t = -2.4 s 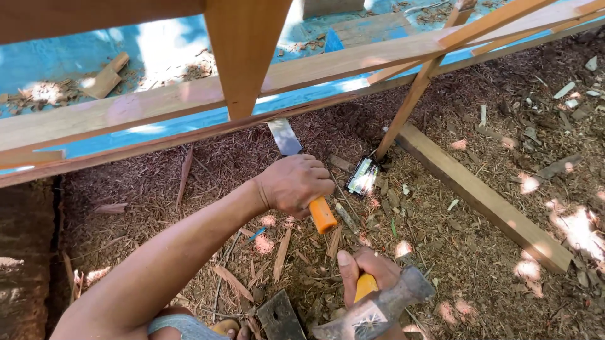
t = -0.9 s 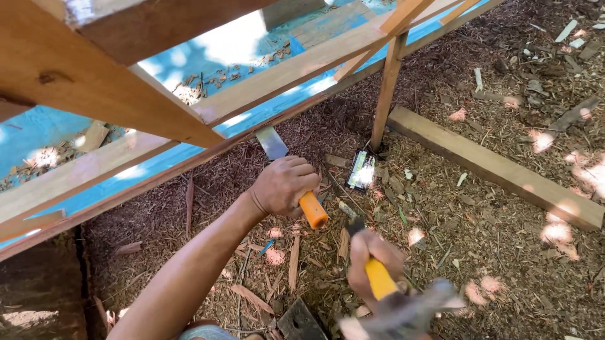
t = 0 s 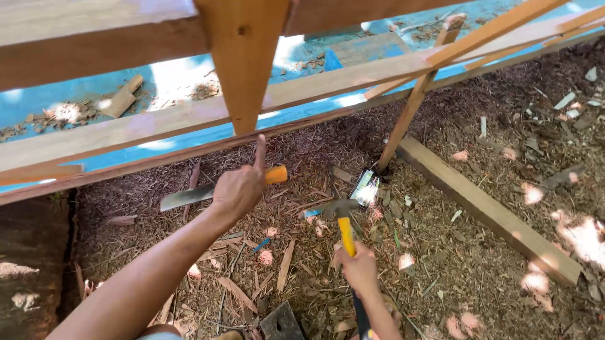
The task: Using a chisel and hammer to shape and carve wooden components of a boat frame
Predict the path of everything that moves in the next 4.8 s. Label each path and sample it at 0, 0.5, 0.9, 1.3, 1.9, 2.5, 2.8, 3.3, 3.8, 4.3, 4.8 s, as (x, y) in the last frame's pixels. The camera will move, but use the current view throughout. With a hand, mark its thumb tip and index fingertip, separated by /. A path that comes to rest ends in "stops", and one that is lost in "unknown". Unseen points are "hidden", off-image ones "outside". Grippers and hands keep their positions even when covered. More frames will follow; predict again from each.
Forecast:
orange-handled chisel: (225, 188) (226, 185) (222, 190) (252, 199) (339, 178) (314, 148) (320, 147) (321, 152) (322, 143) (320, 142) (311, 143)
yellow and black claw hammer: (352, 260) (324, 262) (324, 262) (324, 262) (335, 277) (337, 250) (348, 262) (322, 253) (329, 213) (313, 231) (337, 234)
left hand: (258, 172)/(258, 137) (251, 172)/(249, 158) (243, 181)/(247, 145) (283, 202)/(283, 188) (383, 176)/(376, 164) (351, 151)/(341, 146) (358, 154)/(346, 142) (345, 153)/(342, 151) (351, 143)/(345, 137) (353, 145)/(342, 133) (347, 145)/(334, 134)
right hand: (336, 248)/(337, 249) (282, 127)/(283, 143) (283, 130)/(282, 139) (346, 187)/(341, 193) (329, 259)/(330, 268) (377, 243)/(357, 254) (373, 260)/(377, 242) (341, 255)/(356, 238) (360, 219)/(355, 226) (331, 235)/(349, 229) (350, 227)/(355, 227)

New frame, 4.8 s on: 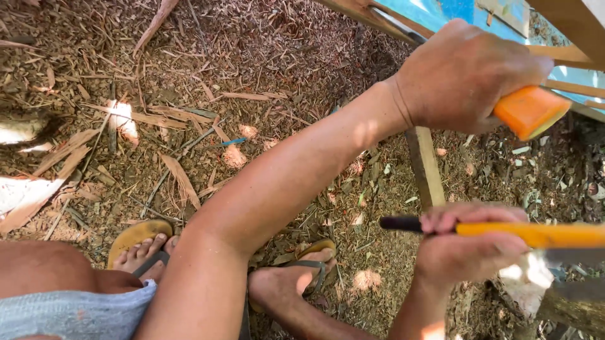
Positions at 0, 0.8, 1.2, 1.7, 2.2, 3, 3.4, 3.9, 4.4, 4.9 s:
orange-handled chisel: (461, 68) (448, 65) (481, 78) (481, 89) (488, 95) (496, 77) (482, 82) (486, 86) (482, 83) (507, 90)
yellow and black claw hammer: (510, 234) (504, 221) (525, 211) (569, 275) (529, 245) (516, 193) (522, 219) (559, 225) (556, 230) outside
left hand: (512, 103)/(531, 79) (513, 97)/(508, 81) (545, 128)/(542, 97) (532, 126)/(538, 106) (523, 115)/(540, 111) (544, 106)/(553, 91) (531, 113)/(540, 96) (526, 118)/(542, 101) (546, 107)/(517, 105) (560, 132)/(542, 117)
right hand: (493, 221)/(456, 209) (514, 226)/(465, 213) (499, 215)/(467, 220) (597, 294)/(520, 256) (531, 251)/(490, 228) (511, 212)/(467, 210) (523, 227)/(476, 214) (532, 228)/(477, 221) (488, 209)/(447, 211) outside/(528, 255)

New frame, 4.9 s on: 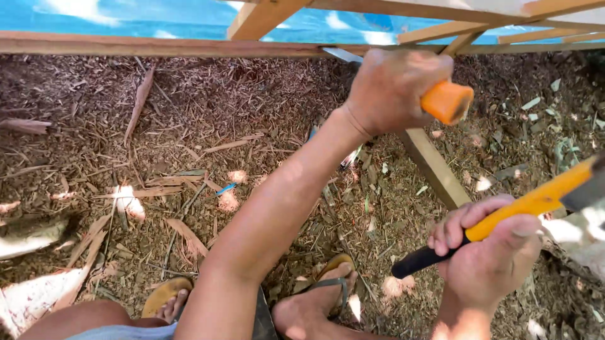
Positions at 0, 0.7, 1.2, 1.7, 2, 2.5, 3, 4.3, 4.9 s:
orange-handled chisel: (397, 79) (377, 126) (359, 133) (356, 133) (354, 132) (343, 133) (345, 123) (357, 162) (180, 124)
yellow and black claw hammer: (506, 217) (410, 235) (367, 263) (335, 239) (317, 232) (337, 238) (331, 238) (310, 228) (310, 228)
left hand: (458, 100)/(435, 93) (430, 154)/(405, 155) (400, 173)/(369, 169) (383, 165)/(375, 165) (386, 166)/(369, 167) (369, 163)/(366, 162) (373, 165)/(368, 161) (405, 197)/(398, 177) (202, 76)/(216, 97)
right hand: (521, 229)/(466, 223) (429, 228)/(406, 243) (394, 270)/(356, 254) (372, 243)/(337, 251) (346, 240)/(324, 248) (376, 246)/(336, 250) (363, 236)/(328, 250) (277, 220)/(293, 205) (337, 106)/(329, 84)

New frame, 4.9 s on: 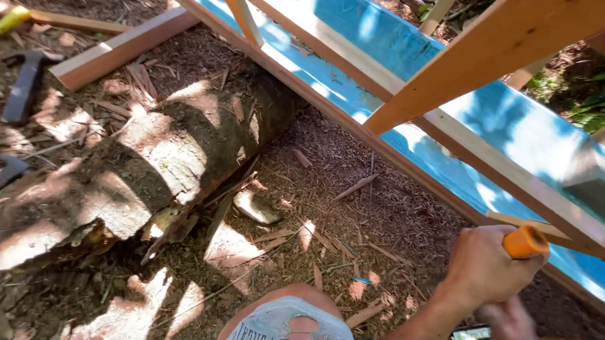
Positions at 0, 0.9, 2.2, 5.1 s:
orange-handled chisel: (492, 257) outside outside hidden
left hand: (548, 257)/(527, 262) (470, 207)/(471, 189) (471, 224)/(443, 202) (473, 271)/(501, 218)
right hand: (508, 299)/(509, 277) outside outside unknown

